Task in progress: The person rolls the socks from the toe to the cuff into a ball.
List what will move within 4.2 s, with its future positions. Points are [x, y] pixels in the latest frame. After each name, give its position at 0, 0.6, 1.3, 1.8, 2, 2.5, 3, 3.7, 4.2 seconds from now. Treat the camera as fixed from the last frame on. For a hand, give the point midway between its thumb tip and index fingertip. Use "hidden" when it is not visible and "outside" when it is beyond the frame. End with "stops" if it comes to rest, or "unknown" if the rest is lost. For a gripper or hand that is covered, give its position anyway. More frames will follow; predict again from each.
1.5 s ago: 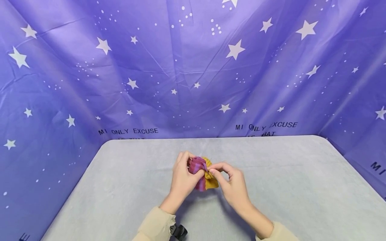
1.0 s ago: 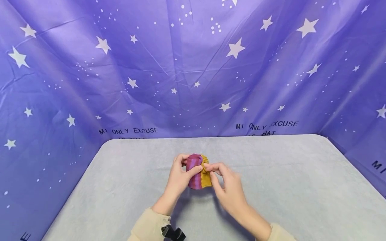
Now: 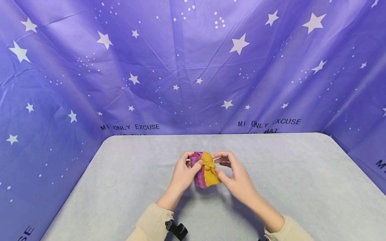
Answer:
purple striped socks with yellow cuffs: [204, 169] [203, 170] [207, 169] [202, 165] [204, 161] [211, 159] [207, 157] [208, 164] [210, 164]
left hand: [203, 160] [202, 161] [203, 167] [201, 160] [203, 157] [211, 159] [206, 155] [209, 167] [211, 162]
right hand: [218, 164] [216, 175] [216, 170] [214, 174] [211, 173] [223, 164] [219, 171] [223, 161] [226, 161]

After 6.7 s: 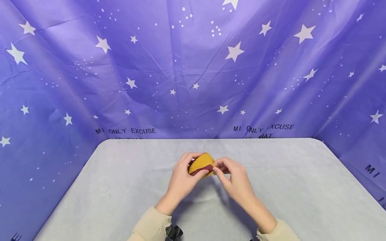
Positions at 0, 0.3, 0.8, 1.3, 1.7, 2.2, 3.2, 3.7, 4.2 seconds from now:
purple striped socks with yellow cuffs: [201, 165] [200, 165] [206, 165] [205, 160] [201, 159] [210, 163] [209, 167] [211, 168] [214, 172]
left hand: [209, 164] [205, 163] [204, 162] [208, 163] [203, 157] [205, 166] [201, 161] [205, 162] [205, 168]
right hand: [216, 168] [213, 175] [218, 163] [215, 168] [211, 172] [217, 162] [217, 162] [217, 161] [221, 164]

